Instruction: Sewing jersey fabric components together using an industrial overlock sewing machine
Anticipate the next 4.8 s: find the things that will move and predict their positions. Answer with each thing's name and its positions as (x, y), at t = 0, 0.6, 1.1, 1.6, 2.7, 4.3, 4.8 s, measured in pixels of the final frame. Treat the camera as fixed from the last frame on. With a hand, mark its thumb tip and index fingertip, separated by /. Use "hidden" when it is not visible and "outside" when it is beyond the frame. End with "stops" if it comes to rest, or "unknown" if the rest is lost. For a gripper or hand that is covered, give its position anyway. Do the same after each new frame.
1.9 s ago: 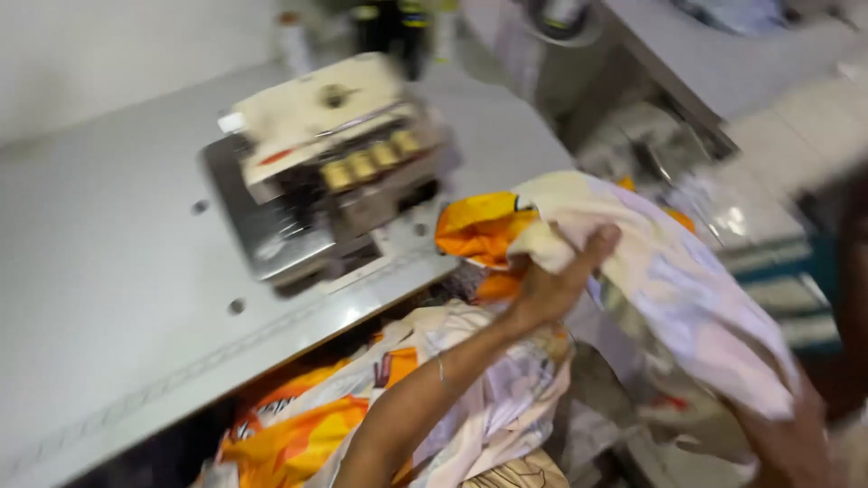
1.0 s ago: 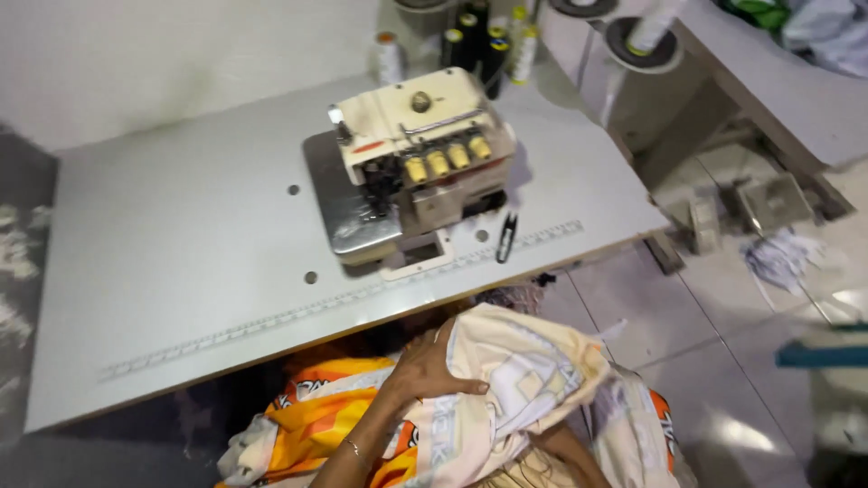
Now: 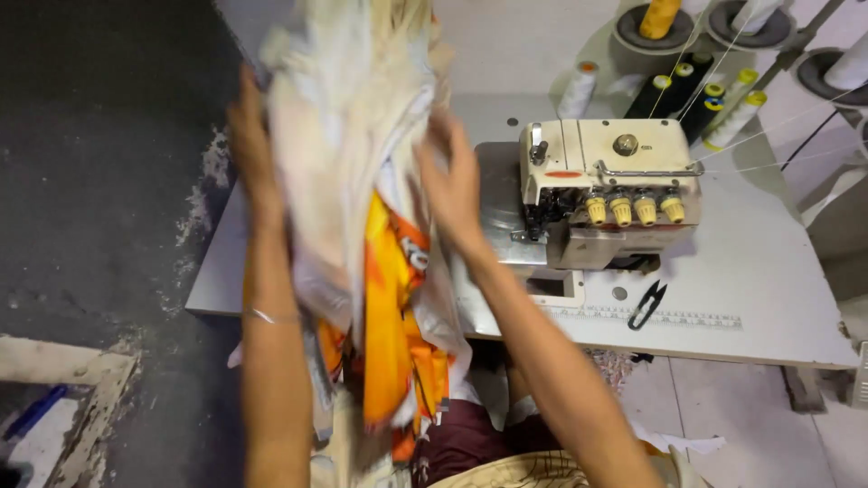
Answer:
pile of cream and orange jerseys: (364, 217) (349, 194) (358, 176) stops
inside-out cream jersey with lettered side stripe: hidden hidden (409, 185) (418, 234) (394, 261) (560, 421) (492, 415)
black thread snips: (647, 305) (659, 297) (664, 291) stops
left hand: (299, 122)/(284, 97) (351, 197)/(346, 185) (433, 236)/(437, 225) (392, 196)/(371, 177) (392, 198)/(389, 180) (532, 412)/(546, 363) (462, 284)/(468, 294)
right hand: (407, 148)/(414, 119) (637, 302)/(655, 284) (484, 268)/(472, 258) (449, 324)/(451, 287) (447, 299)/(444, 290) (583, 291)/(579, 288) (554, 364)/(554, 356)

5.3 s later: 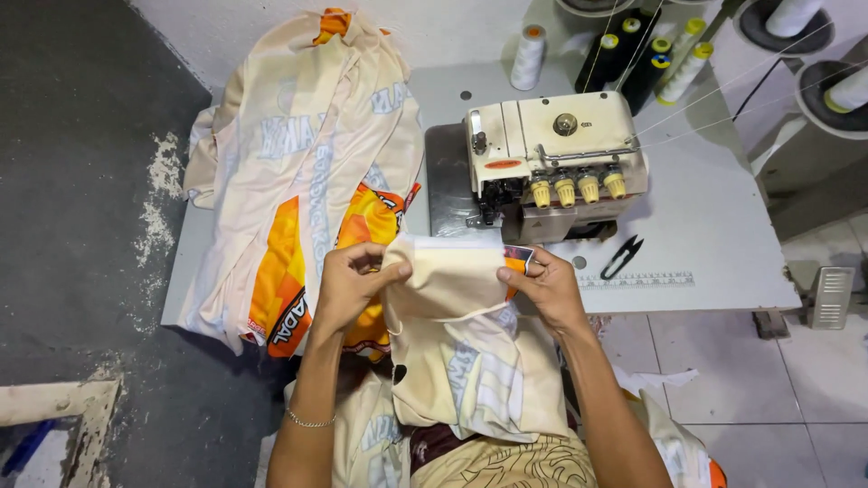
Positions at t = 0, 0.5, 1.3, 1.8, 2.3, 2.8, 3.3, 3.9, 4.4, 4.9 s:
inside-out cream jersey with lettered side stripe: (468, 346) (463, 343) (466, 347) (473, 338) (473, 339) (469, 338) (471, 336) (463, 317) (473, 313) (403, 297)
left hand: (409, 264)/(398, 252) (396, 256)/(377, 232) (468, 240)/(471, 235) (458, 225)/(463, 215) (457, 229)/(465, 220) (473, 228)/(475, 210) (472, 219)/(464, 195) (465, 178)/(457, 154) (425, 349)/(406, 346) (298, 216)/(296, 209)
right hand: (499, 274)/(507, 252) (491, 272)/(501, 247) (472, 281)/(479, 261) (494, 322)/(503, 291) (499, 319)/(502, 300) (504, 321)/(507, 299) (517, 306)/(511, 294) (493, 271)/(487, 266) (514, 281)/(513, 275) (529, 417)/(509, 367)

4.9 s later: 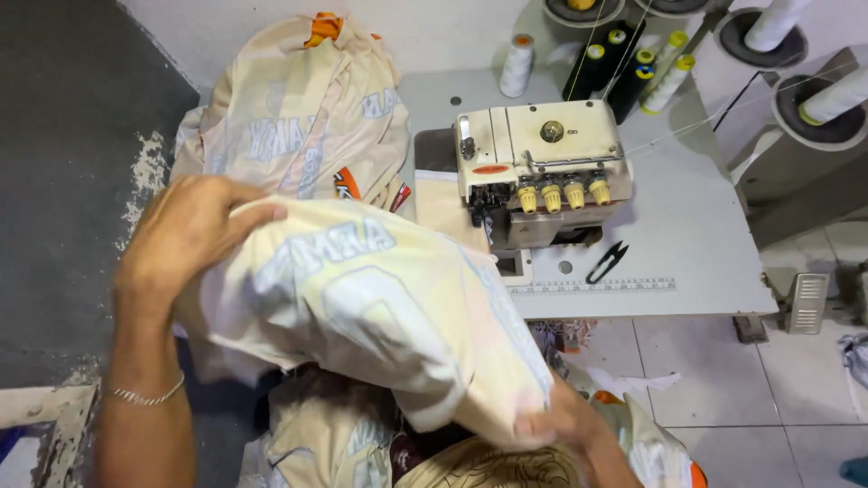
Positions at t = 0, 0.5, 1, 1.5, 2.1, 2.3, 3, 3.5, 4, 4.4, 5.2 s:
inside-out cream jersey with lettered side stripe: (387, 298) (405, 327) (398, 322) (394, 318) (388, 317) (387, 315) (395, 305) (393, 308) (396, 300) (393, 293) (359, 271)
left hand: (281, 216)/(279, 209) (410, 213)/(410, 192) (446, 231)/(432, 214) (445, 231)/(438, 204) (456, 231)/(429, 216) (457, 231)/(429, 216) (439, 222)/(433, 217) (433, 240)/(446, 229) (427, 219)/(449, 209) (340, 340)/(311, 349) (295, 269)/(252, 245)
right hand: (511, 418)/(492, 369) (481, 305)/(494, 286) (469, 295)/(476, 286) (480, 283)/(475, 288) (476, 252)/(470, 258) (474, 252)/(470, 258) (460, 286)/(474, 276) (500, 306)/(499, 307) (485, 290)/(476, 302) (494, 320)/(494, 309) (461, 328)/(469, 313)

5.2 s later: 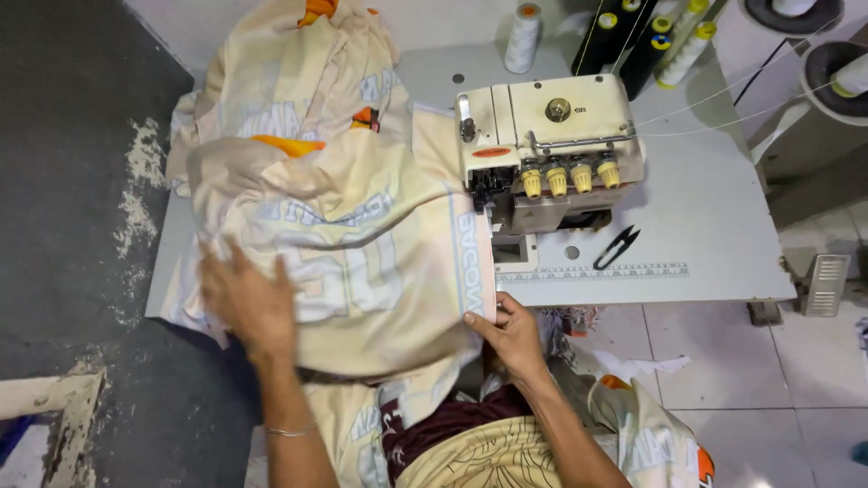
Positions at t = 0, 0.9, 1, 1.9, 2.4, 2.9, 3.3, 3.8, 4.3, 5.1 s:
inside-out cream jersey with lettered side stripe: (359, 258) (344, 247) (344, 245) (349, 237) (352, 233) (354, 239) (362, 246) (346, 245) (348, 238) (342, 230)
left hand: (294, 256)/(249, 232) (458, 225)/(463, 204) (458, 218)/(462, 197) (462, 222)/(461, 197) (461, 193)/(455, 164) (393, 234)/(388, 216) (348, 184)/(332, 164) (450, 214)/(457, 194) (446, 208)/(458, 188) (446, 143)/(453, 127)
right hand: (466, 315)/(474, 300) (476, 307)/(479, 299) (475, 299)/(477, 292) (463, 323)/(477, 306) (469, 301)/(481, 283) (469, 321)/(473, 302) (458, 322)/(467, 312) (470, 326)/(484, 315) (471, 323)/(476, 313) (469, 297)/(480, 288)

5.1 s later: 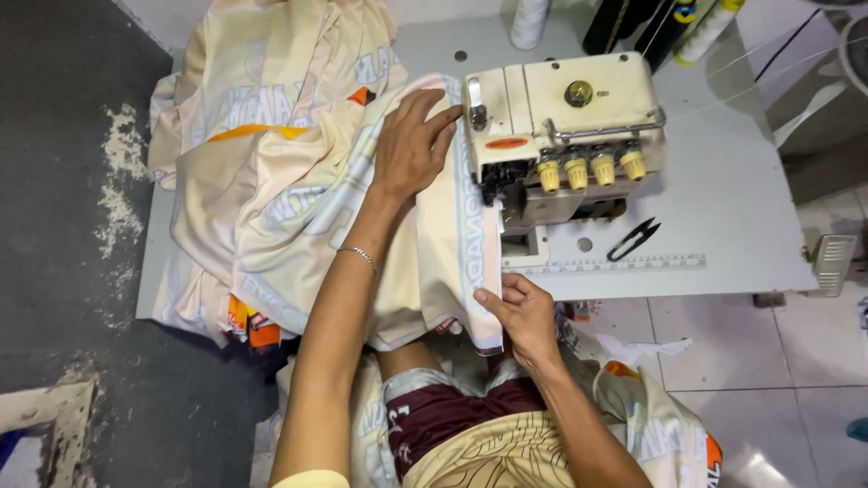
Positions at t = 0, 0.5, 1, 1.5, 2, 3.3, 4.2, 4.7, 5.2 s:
inside-out cream jersey with lettered side stripe: (339, 224) (349, 221) (363, 218) (347, 205) (335, 215) (307, 220) (332, 237) (553, 404) (422, 398)
left hand: (450, 126)/(458, 109) (447, 350)/(469, 355) (346, 315)/(367, 291) (400, 203)/(374, 225) (482, 220)/(481, 205) (446, 157)/(443, 126) (502, 288)/(501, 257) (525, 336)/(528, 311) (206, 328)/(189, 331)
right hand: (476, 293)/(487, 282) (493, 344)/(502, 327) (493, 335)/(509, 310) (479, 264)/(500, 247) (479, 257)/(507, 238) (476, 212)/(499, 214) (596, 246)/(596, 236) (535, 298)/(537, 263) (636, 444)/(613, 430)

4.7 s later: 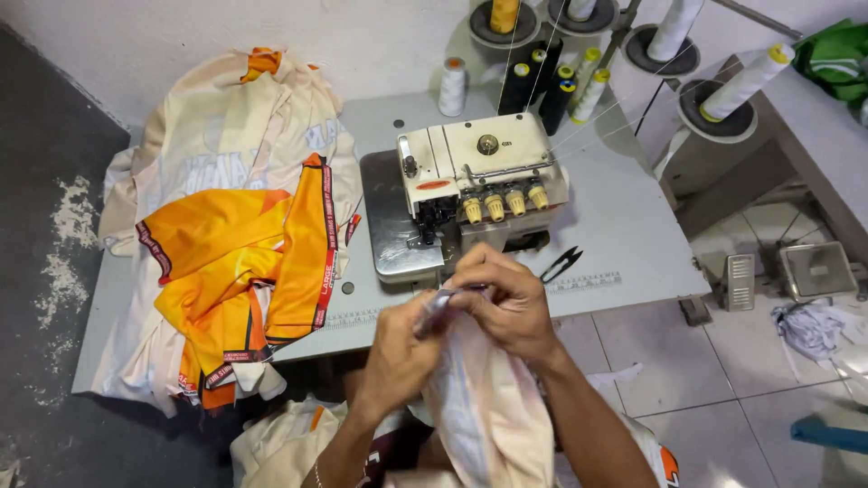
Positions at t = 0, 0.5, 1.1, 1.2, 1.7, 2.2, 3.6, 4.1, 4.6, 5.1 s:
inside-out cream jersey with lettered side stripe: (488, 400) (383, 438) (352, 316) (348, 316) (337, 327) (341, 331) (343, 319) (365, 323) (350, 324) (354, 321)
left hand: (460, 345)/(463, 325) (152, 400)/(132, 407) (359, 244)/(339, 215) (421, 266)/(412, 225) (413, 284)/(410, 277) (407, 262)/(403, 251) (400, 211)/(385, 198) (344, 250)/(342, 211) (408, 252)/(409, 240) (422, 267)/(419, 241)
right hand: (461, 306)/(460, 277) (573, 438)/(554, 431) (440, 271)/(450, 273) (432, 274)/(442, 275) (401, 321)/(408, 311) (421, 355)/(425, 346) (432, 302)/(428, 300) (433, 429)/(427, 408) (441, 421)/(450, 400) (449, 412)/(453, 398)

